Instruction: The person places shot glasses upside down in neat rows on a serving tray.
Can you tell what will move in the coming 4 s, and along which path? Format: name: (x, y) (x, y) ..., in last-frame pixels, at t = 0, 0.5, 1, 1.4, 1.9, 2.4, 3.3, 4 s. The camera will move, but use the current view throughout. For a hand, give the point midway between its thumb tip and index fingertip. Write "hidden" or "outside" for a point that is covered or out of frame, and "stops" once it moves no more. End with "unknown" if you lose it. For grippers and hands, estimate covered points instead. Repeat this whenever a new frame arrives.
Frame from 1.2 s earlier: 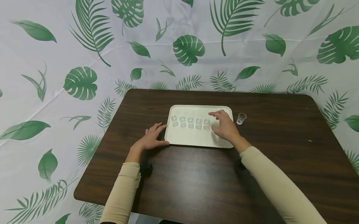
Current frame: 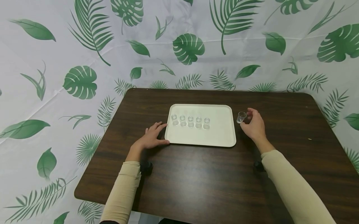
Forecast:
clear shot glass: (241, 117) (241, 117) (240, 117) (241, 117) (244, 110) (237, 114) (219, 124) hidden
right hand: (247, 115) (244, 119) (242, 118) (242, 118) (246, 110) (236, 114) (219, 122) unknown

